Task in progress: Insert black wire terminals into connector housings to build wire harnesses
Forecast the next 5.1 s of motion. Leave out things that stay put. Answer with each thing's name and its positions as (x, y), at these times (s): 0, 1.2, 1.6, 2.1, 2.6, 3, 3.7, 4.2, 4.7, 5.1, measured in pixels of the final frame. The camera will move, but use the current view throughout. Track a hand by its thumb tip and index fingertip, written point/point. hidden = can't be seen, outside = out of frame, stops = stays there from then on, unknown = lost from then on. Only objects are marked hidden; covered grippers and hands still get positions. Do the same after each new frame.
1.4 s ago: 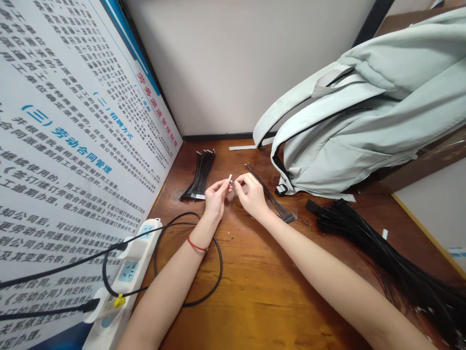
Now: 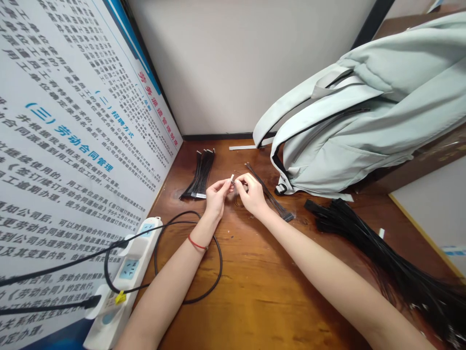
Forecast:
small white connector housing: (232, 177) (235, 179) (235, 176) (222, 173) (218, 173) stops
black wire harness with flat connector: (267, 193) (266, 194) (267, 195) (266, 194) (263, 192) (263, 192) (261, 191) (254, 196) stops
left hand: (232, 181)/(231, 180) (234, 183)/(233, 182) (234, 182)/(234, 180) (224, 178)/(221, 176) (222, 176)/(219, 174) (225, 177)/(223, 177) stops
right hand: (237, 181)/(237, 187) (236, 183)/(237, 189) (236, 180)/(237, 186) (236, 182)/(234, 186) (229, 189)/(229, 190) (228, 188)/(228, 188) (227, 195)/(228, 197) (271, 197)/(266, 201) (277, 207)/(272, 210) (266, 199)/(266, 202)

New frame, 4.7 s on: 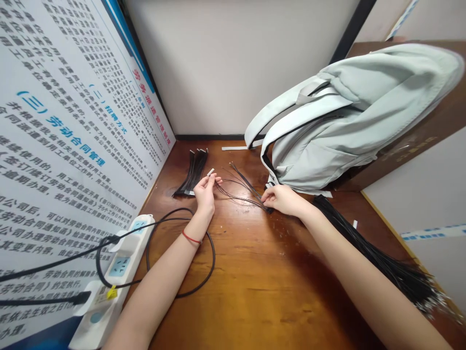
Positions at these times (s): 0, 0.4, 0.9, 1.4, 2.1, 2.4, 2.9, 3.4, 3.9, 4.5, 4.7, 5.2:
small white connector housing: (210, 172) (212, 172) (212, 172) (212, 172) (215, 171) (216, 171) stops
black wire harness with flat connector: (246, 193) (243, 192) (234, 192) (238, 187) (241, 190) (241, 189) (250, 190) stops
left hand: (216, 173)/(215, 174) (217, 174)/(216, 174) (217, 173)/(217, 174) (216, 173)/(216, 173) (219, 175)/(214, 171) (218, 176)/(216, 173) (221, 176)/(217, 174) stops
right hand: (266, 203)/(262, 205) (257, 196)/(257, 198) (230, 184)/(227, 186) (221, 183)/(219, 184) (226, 174)/(223, 176) (225, 173)/(225, 176) (222, 174)/(223, 177) stops

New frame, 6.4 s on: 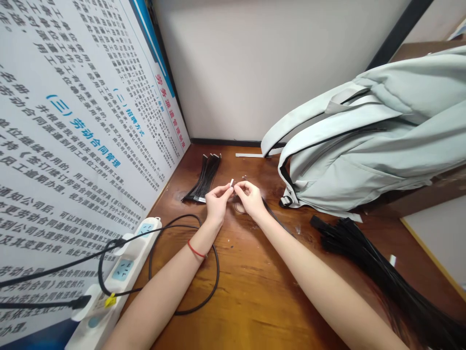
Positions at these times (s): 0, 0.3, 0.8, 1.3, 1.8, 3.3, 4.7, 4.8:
black wire harness with flat connector: (264, 206) (264, 206) (267, 208) (266, 209) (261, 208) (258, 213) (260, 219) (260, 219)
left hand: (235, 188)/(232, 185) (235, 189)/(233, 187) (231, 186)/(228, 183) (229, 185)/(225, 179) (231, 185)/(226, 182) (228, 184)/(224, 182) (240, 182)/(237, 177) (242, 183)/(239, 178)
right hand: (234, 186)/(235, 189) (234, 187)/(234, 190) (233, 187)/(231, 190) (229, 191)/(228, 193) (267, 196)/(263, 198) (240, 183)/(240, 185) stops

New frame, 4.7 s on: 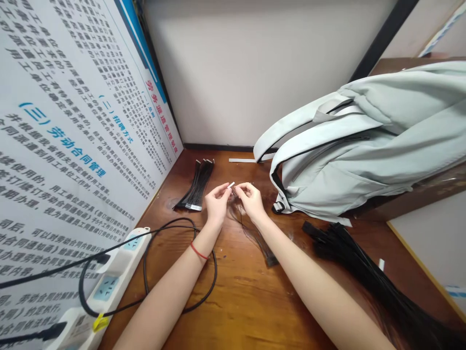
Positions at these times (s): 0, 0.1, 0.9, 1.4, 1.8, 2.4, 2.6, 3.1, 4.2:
left hand: (232, 188)/(230, 184) (234, 189)/(232, 185) (237, 191)/(234, 187) (238, 191)/(234, 187) (239, 191)/(235, 187) (240, 193)/(237, 190) (241, 193)/(237, 191) (240, 194)/(237, 191) (232, 187)/(232, 188)

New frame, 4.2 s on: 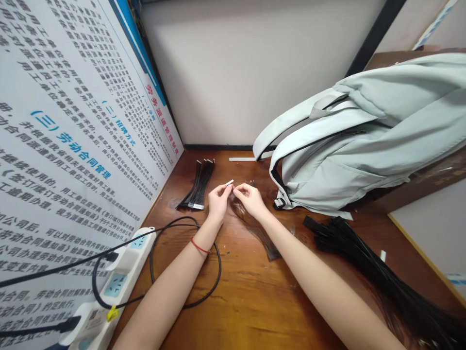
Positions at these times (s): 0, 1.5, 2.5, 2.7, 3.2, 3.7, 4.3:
right hand: (232, 190)/(233, 192) (271, 248)/(266, 244) (235, 187)/(234, 189) (235, 183)/(236, 185) (235, 184)/(236, 186) stops

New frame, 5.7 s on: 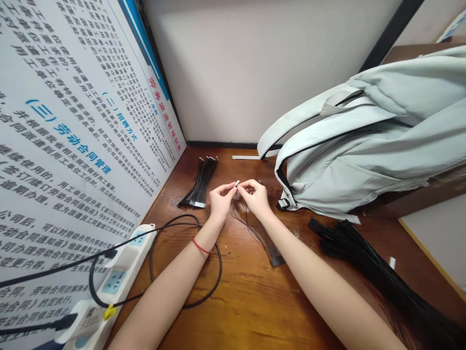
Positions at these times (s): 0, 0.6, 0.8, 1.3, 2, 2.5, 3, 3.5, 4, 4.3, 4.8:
small white connector housing: (237, 182) (239, 183) (238, 182) (238, 183) (238, 183) (233, 180) (234, 180) (232, 181) (228, 180) (228, 180) (234, 180)
left hand: (238, 188)/(236, 183) (240, 189)/(238, 184) (239, 188)/(237, 183) (239, 189)/(237, 183) (239, 190)/(238, 184) (234, 185)/(232, 181) (235, 184)/(232, 179) (236, 184)/(236, 184) (232, 180)/(232, 182) (229, 181)/(230, 182) (234, 184)/(236, 183)
right hand: (238, 186)/(238, 189) (237, 186)/(239, 187) (236, 185)/(239, 188) (237, 187)/(238, 189) (238, 187)/(238, 189) (235, 188)/(235, 190) (234, 189)/(232, 194) (234, 189)/(233, 195) (232, 196)/(233, 203) (235, 204)/(234, 209) (235, 191)/(234, 198)

